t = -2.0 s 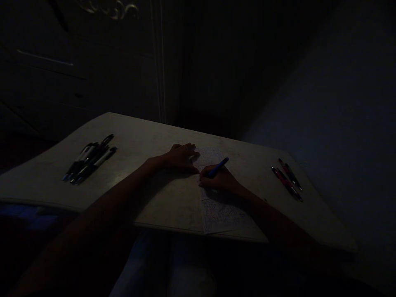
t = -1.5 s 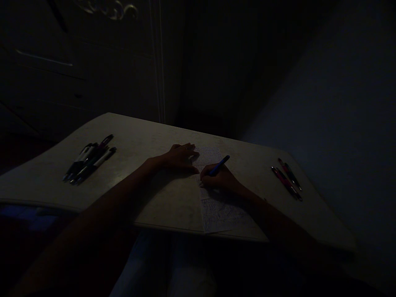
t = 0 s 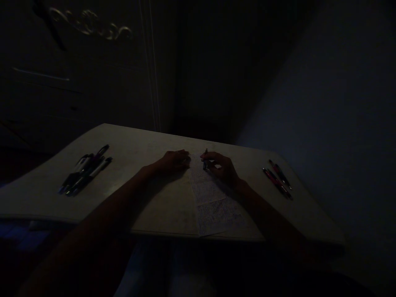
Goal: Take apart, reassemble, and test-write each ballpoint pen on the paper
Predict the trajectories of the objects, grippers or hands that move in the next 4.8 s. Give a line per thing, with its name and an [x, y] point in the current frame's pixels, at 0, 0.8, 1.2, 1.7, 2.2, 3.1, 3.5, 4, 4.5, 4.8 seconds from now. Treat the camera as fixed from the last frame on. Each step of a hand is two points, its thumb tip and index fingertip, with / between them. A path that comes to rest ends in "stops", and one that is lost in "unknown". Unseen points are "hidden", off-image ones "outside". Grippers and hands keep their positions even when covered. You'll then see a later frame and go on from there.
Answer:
blue ballpoint pen: [205, 160] [211, 158] [248, 127] [249, 149] [277, 169] [279, 173] stops
clear and black ballpoint pen (barrel): [94, 173] [94, 173] [94, 173] [94, 173] [94, 173] [94, 173] [103, 171] [113, 168] [195, 149] [196, 148]
left hand: [189, 166]/[191, 159] [188, 166]/[191, 161] [188, 165]/[190, 159] [187, 164]/[190, 159] [188, 163]/[189, 154] [141, 159]/[148, 153] [112, 165]/[108, 164] [119, 162]/[122, 164] [192, 138]/[188, 142] [192, 141]/[189, 144]
right hand: [206, 163]/[202, 158] [211, 157]/[209, 152] [237, 139]/[236, 138] [240, 154]/[242, 161] [279, 177]/[278, 180] [265, 175]/[262, 177] [213, 164]/[210, 165] [202, 160]/[200, 162] [202, 158]/[198, 161] [202, 156]/[200, 159]

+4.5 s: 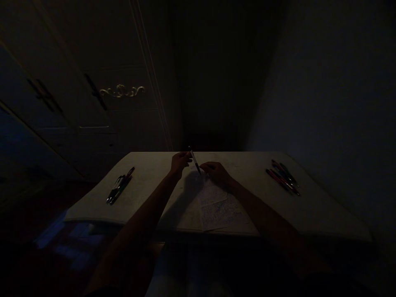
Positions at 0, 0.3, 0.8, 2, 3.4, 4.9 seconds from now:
left hand: [191, 152]/[190, 155] [193, 154]/[191, 157] [194, 158]/[192, 155] [190, 155]/[187, 171] [188, 155]/[189, 169] [190, 156]/[191, 158]
right hand: [201, 166]/[200, 170] [202, 165]/[202, 168] [208, 156]/[211, 168] [209, 155]/[212, 167] [206, 162]/[208, 165] [209, 160]/[210, 165]

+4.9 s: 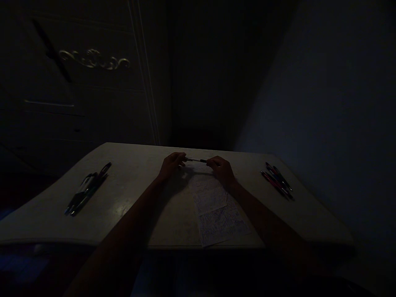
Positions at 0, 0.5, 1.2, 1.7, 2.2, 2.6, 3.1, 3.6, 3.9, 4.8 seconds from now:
left hand: [186, 154]/[185, 157] [187, 155]/[186, 158] [191, 158]/[189, 162] [192, 163]/[187, 153] [190, 160]/[187, 158] [187, 158]/[184, 167] [190, 161]/[187, 162] [192, 163]/[187, 157] [187, 158]/[183, 169] [186, 158]/[182, 172]

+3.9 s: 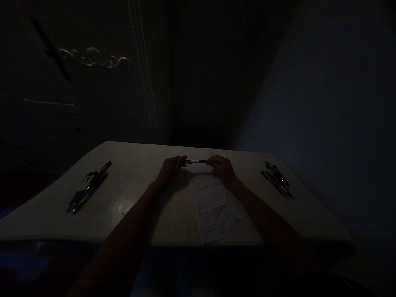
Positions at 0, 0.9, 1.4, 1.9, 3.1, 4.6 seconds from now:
clear and black ballpoint pen (barrel): [195, 162] [194, 163] [194, 165] [193, 164] [184, 164] [184, 167]
left hand: [187, 156]/[183, 167] [186, 156]/[182, 170] [187, 158]/[178, 174] [189, 164]/[186, 165] [181, 161]/[184, 163] [190, 170]/[190, 170]
right hand: [207, 160]/[207, 164] [208, 161]/[207, 164] [208, 163]/[207, 166] [209, 162]/[209, 164] [217, 165]/[217, 164] [212, 166]/[212, 166]

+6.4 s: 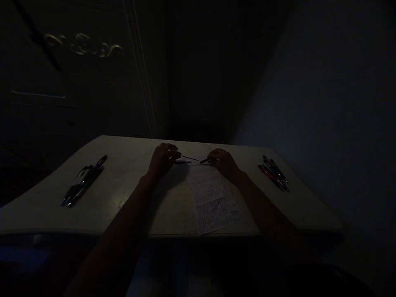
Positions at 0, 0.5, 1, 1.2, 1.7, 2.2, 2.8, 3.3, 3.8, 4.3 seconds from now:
black pen grip section: [205, 161] [206, 157] [204, 156] [199, 159] [198, 158] [196, 159] stops
thin pen ink refill: [189, 158] [194, 161] stops
left hand: [178, 155]/[181, 156] [182, 162]/[184, 162] [185, 159]/[184, 159] [191, 161]/[191, 152] [192, 161]/[193, 159] [189, 161]/[192, 161] [183, 167]/[189, 166] [182, 164]/[189, 163] [183, 164]/[189, 164] [185, 163]/[190, 165]
right hand: [208, 160]/[206, 161] [207, 158]/[207, 160] [206, 155]/[207, 160] [201, 157]/[203, 163] [203, 153]/[203, 161] [201, 156]/[201, 162] [199, 161]/[198, 164] [199, 158]/[200, 155] [198, 160]/[199, 156] [201, 159]/[200, 158]

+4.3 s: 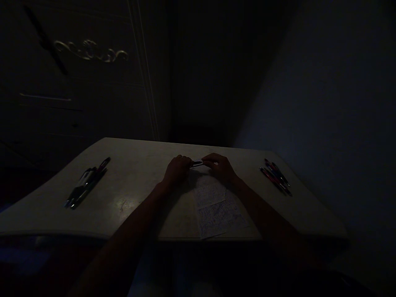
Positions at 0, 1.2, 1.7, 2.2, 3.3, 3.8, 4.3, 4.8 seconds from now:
black pen grip section: [196, 163] [196, 171] stops
left hand: [188, 166]/[192, 168] [177, 154]/[180, 152] unknown
right hand: [203, 162]/[202, 161] [210, 155]/[212, 164] [218, 150]/[218, 158] [226, 146]/[220, 159] [202, 168]/[199, 167] stops

